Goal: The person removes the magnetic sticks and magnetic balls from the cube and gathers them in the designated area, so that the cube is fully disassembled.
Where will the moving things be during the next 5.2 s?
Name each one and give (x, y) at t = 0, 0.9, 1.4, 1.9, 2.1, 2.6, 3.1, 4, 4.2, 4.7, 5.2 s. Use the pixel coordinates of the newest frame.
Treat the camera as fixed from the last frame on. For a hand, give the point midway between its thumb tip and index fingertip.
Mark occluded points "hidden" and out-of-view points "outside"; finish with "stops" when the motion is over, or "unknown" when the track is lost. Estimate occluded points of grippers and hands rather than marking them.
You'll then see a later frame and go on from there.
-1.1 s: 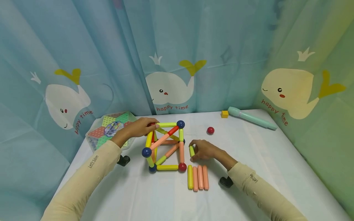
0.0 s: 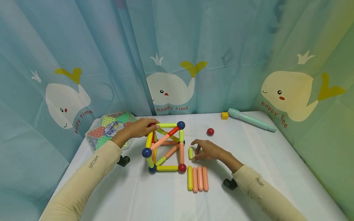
long pink magnetic stick: (182, 153) (182, 153) (182, 153) (182, 153) (184, 153) (184, 153) (184, 153) (188, 152) (194, 150) (214, 165) (215, 175)
right hand: (198, 152) (186, 154) (187, 153) (187, 152) (188, 153) (187, 152) (188, 153) (193, 151) (198, 147) (215, 162) (216, 174)

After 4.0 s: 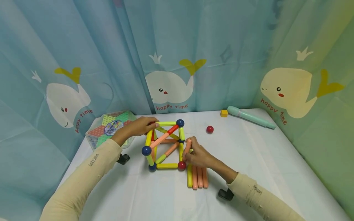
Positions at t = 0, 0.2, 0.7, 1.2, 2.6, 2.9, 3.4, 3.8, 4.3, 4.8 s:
long pink magnetic stick: (188, 149) (193, 147) (213, 162) (214, 173) (208, 175) stops
short light green magnetic stick: (181, 134) (181, 134) (181, 134) (181, 134) (181, 134) (181, 134) (182, 132) (187, 131) (196, 136) (198, 148)
right hand: (193, 149) (197, 145) (214, 160) (215, 171) (206, 149) (191, 134) (188, 131) (191, 131) (200, 137) (202, 150)

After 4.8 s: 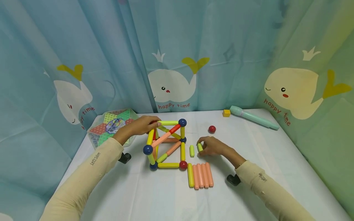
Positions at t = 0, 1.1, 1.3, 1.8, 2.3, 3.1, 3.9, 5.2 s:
right hand: (204, 150) (200, 152) (200, 152) (201, 152) (200, 143) (188, 136) (187, 132) (190, 131)

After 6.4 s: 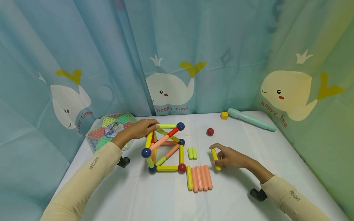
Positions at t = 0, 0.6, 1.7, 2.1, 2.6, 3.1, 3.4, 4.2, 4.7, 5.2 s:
long yellow magnetic stick: (216, 159) (217, 177) (212, 178) stops
dark blue magnetic ball: (180, 126) (180, 126) (180, 126) (180, 127) (180, 126) (180, 126) (180, 125) (182, 125) (196, 133) (216, 140)
right hand: (217, 156) (219, 174) (206, 142) (186, 125) (184, 129) (184, 129) (183, 128) (184, 128) (198, 136) (220, 140)

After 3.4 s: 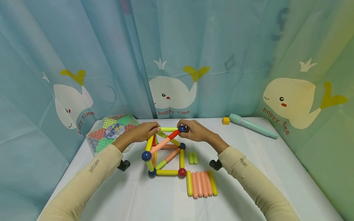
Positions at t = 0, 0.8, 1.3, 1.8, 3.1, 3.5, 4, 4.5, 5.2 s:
dark blue magnetic ball: (182, 129) (184, 128) (198, 137) (218, 144) (219, 136) stops
right hand: (185, 132) (186, 131) (200, 140) (222, 145) (224, 138) (225, 138) (226, 131) (184, 126) (169, 131)

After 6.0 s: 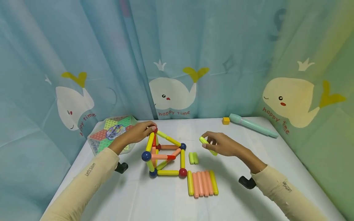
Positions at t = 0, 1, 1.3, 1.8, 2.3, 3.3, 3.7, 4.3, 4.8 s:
long light green magnetic stick: (208, 146) (220, 181) stops
short red magnetic stick: (171, 157) (171, 157) (171, 157) (171, 157) (171, 156) (178, 152) (196, 150) (203, 157) (200, 157)
right hand: (208, 143) (222, 171) (220, 169) (182, 157) (172, 159) (183, 153) (199, 153) (207, 159) (206, 156)

